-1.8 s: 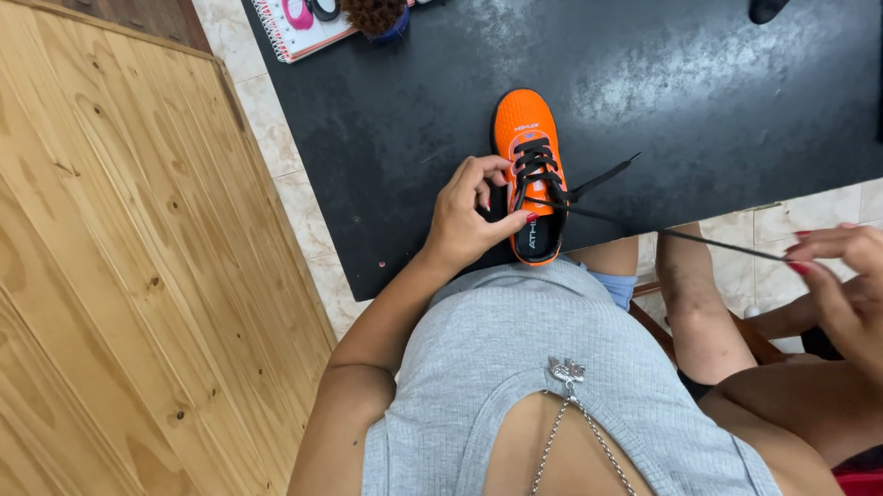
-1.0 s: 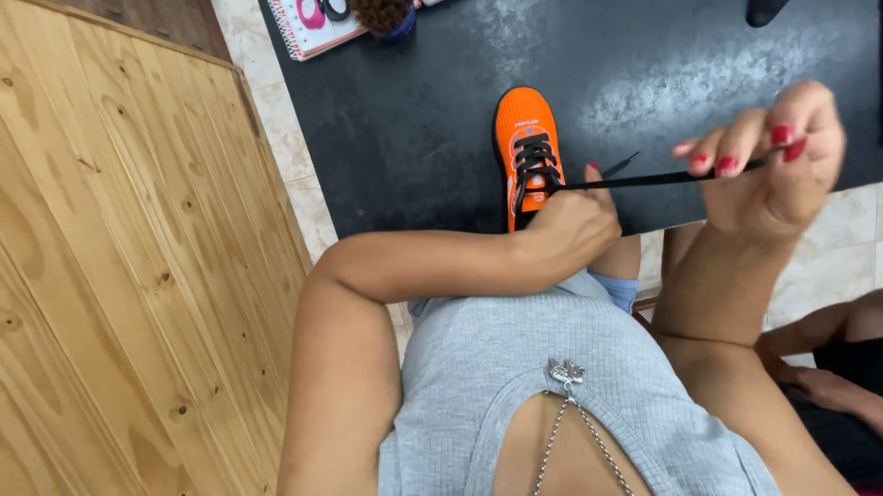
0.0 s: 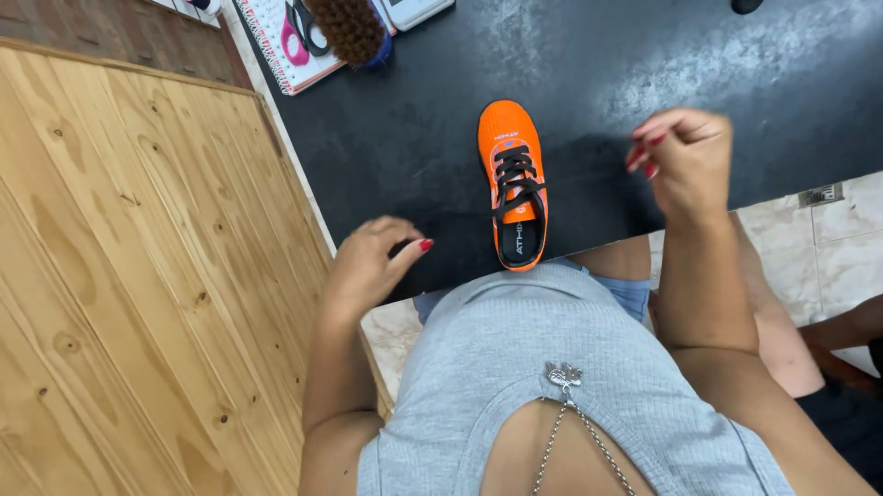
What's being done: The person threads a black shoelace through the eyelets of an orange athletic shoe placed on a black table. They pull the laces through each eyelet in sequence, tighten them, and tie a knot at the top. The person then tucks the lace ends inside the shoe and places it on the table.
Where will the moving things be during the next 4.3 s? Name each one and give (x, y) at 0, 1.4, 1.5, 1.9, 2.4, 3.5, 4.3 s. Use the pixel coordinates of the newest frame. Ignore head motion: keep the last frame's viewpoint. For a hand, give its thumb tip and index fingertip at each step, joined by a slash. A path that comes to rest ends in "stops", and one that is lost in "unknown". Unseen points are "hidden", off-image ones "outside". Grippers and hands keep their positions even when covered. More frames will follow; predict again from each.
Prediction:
left hand: (428, 241)/(420, 247) (528, 212)/(519, 204) (528, 212)/(520, 204) (523, 214)/(528, 202) (525, 213)/(522, 214) (521, 211)/(516, 213) (418, 267)/(417, 268)
right hand: (643, 121)/(640, 132) (549, 193)/(547, 197) (547, 194)/(546, 199) (543, 197)/(543, 197) (574, 165)/(568, 167) (541, 212)/(542, 179) (530, 223)/(528, 179)

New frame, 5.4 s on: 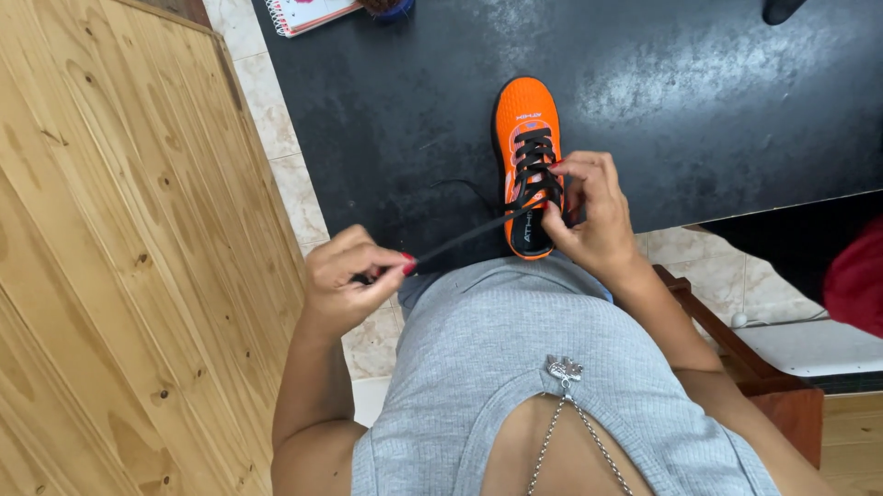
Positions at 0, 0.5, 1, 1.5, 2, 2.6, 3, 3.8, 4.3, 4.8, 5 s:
small orange athletic shoe: (530, 167) (532, 165) (533, 167) (534, 167) (528, 166) (527, 164) (528, 164) (528, 165) (527, 167) (504, 158) (478, 163)
black shoelace: (534, 168) (536, 164) (538, 166) (538, 166) (535, 164) (532, 161) (536, 162) (533, 164) (528, 162) (503, 151) (480, 154)
left hand: (411, 263)/(413, 259) (530, 205)/(501, 204) (521, 206)/(503, 188) (479, 199)/(467, 223) (378, 202)/(379, 225) (405, 168)/(410, 163) (500, 193)/(501, 189) (509, 199)/(505, 196) (507, 196)/(506, 187) (484, 192)/(481, 185) (476, 197)/(468, 185)
right hand: (553, 200)/(558, 170) (553, 199)/(561, 162) (559, 196)/(563, 178) (560, 197)/(543, 200) (546, 207)/(539, 201) (522, 206)/(532, 201) (529, 204)/(533, 195) (530, 208)/(531, 198) (518, 204)/(524, 192) (493, 193)/(496, 186) (478, 195)/(481, 189)

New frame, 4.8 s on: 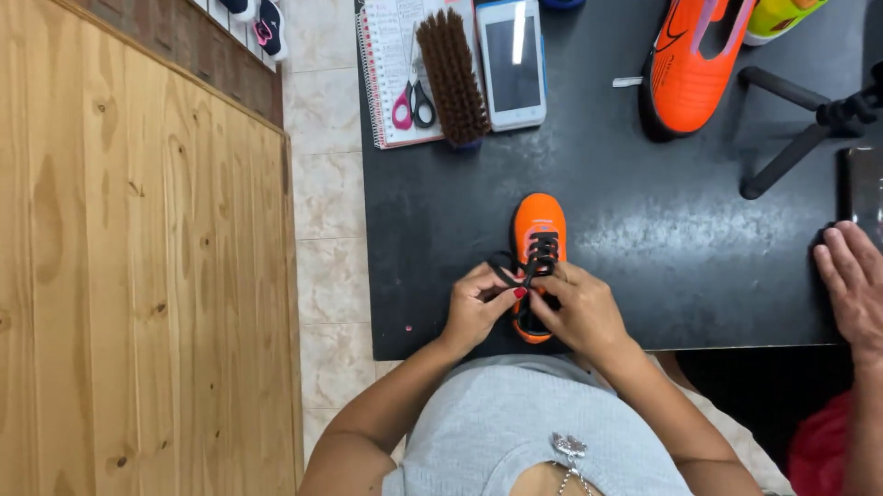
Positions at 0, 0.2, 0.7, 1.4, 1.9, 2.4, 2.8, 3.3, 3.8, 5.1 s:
small orange athletic shoe: (539, 265) (519, 264) (516, 255) (515, 249) (512, 250) (513, 251) (515, 254) stops
black shoelace: (539, 259) (522, 257) (519, 246) (518, 246) (520, 248) (519, 248) (520, 245) (518, 243) (519, 246) (519, 251)
left hand: (520, 289)/(518, 283) (515, 291)/(509, 281) (518, 276)/(503, 262) (511, 270)/(496, 260) (509, 278)/(492, 266) (500, 267)/(492, 263) (505, 267)/(501, 262) (502, 257)/(508, 262) (504, 259)/(506, 265) (515, 308)/(489, 283)
right hand: (528, 291)/(530, 285) (516, 290)/(519, 286) (520, 283)/(522, 279) (604, 323)/(602, 316) (638, 327)/(637, 326) (551, 303)/(550, 281) (514, 287)/(520, 271) (510, 285)/(516, 274) (514, 283)/(516, 276) (537, 318)/(535, 311)

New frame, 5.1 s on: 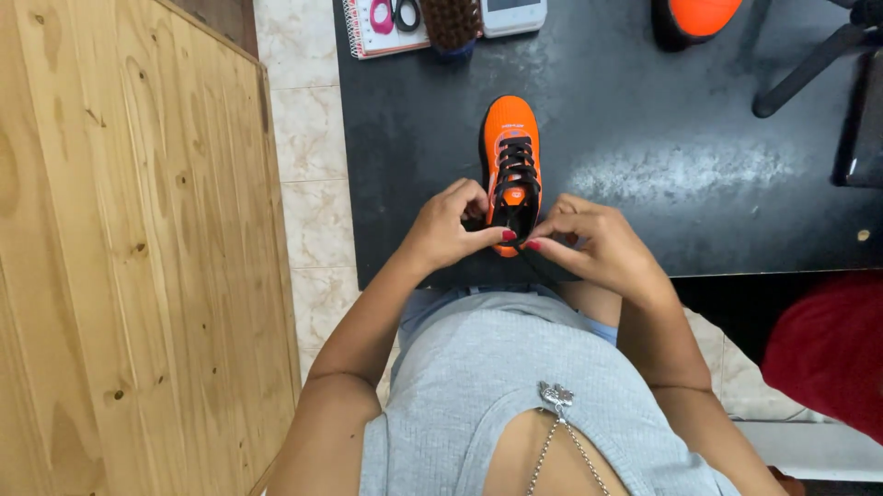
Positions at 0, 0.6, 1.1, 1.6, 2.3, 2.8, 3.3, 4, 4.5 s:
left hand: (510, 232)/(483, 207) (500, 232)/(497, 213) (524, 263)/(529, 257) (535, 223)/(542, 223) (529, 164)/(533, 175) (511, 175)/(517, 167) (509, 195)/(516, 189) (512, 205)/(516, 204) (508, 204)/(510, 200)
right hand: (533, 241)/(532, 233) (526, 210)/(517, 198) (525, 227)/(521, 232) (584, 239)/(553, 214) (518, 202)/(524, 204) (532, 212)/(530, 198) (528, 200)/(531, 182) (535, 196)/(529, 181) (538, 204)/(519, 193)

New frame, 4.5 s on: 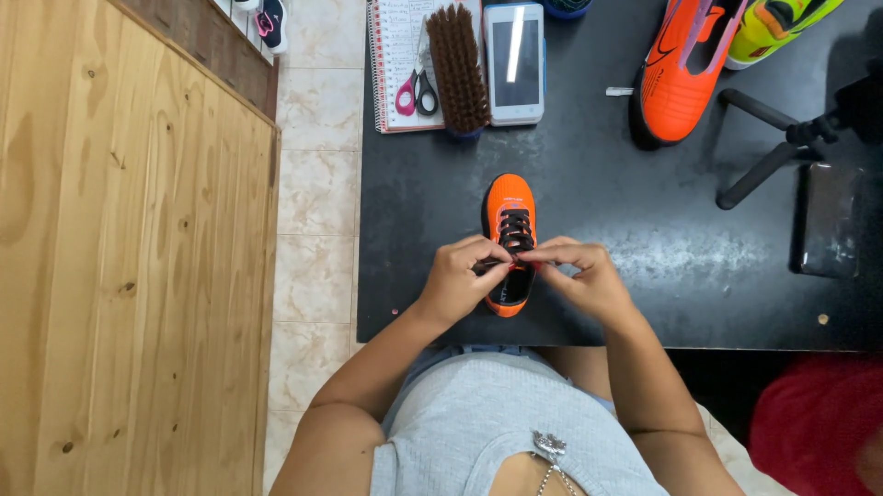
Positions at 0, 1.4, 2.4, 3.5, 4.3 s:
small orange athletic shoe: (510, 245) (510, 245) (513, 249) (498, 260) (502, 262)
black shoelace: (516, 236) (514, 233) (517, 241) (501, 273) (508, 276)
left hand: (509, 264)/(511, 260) (523, 275)/(526, 258) (504, 290)/(501, 276) (481, 250)/(482, 245) (498, 262)/(485, 249)
right hand: (535, 266)/(519, 254) (528, 273)/(539, 254) (522, 298)/(513, 292) (511, 250)/(513, 248) (499, 245)/(500, 233)

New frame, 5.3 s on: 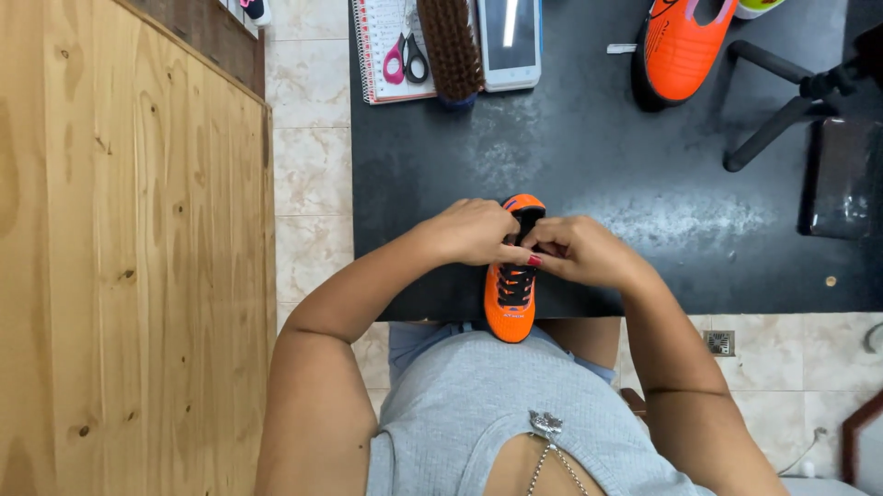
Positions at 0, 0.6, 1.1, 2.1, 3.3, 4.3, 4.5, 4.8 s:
small orange athletic shoe: (515, 270) (516, 269) (513, 268) (510, 270) (515, 268) (597, 203) (585, 184) (594, 176)
black shoelace: (515, 282) (516, 283) (513, 284) (511, 292) (515, 285) (585, 198) (572, 182) (587, 178)
left hand: (534, 262)/(504, 253) (522, 259)/(510, 250) (522, 252)/(512, 253) (524, 267)/(515, 267) (524, 251)/(523, 255) (509, 232)/(505, 214) (535, 264)/(519, 238) (528, 230)/(518, 221)
right hand: (527, 259)/(525, 253) (532, 250)/(524, 245) (521, 269)/(532, 249) (505, 299)/(528, 260) (532, 295)/(522, 238) (632, 231)/(611, 145) (646, 187)/(604, 121) (623, 191)/(593, 124)

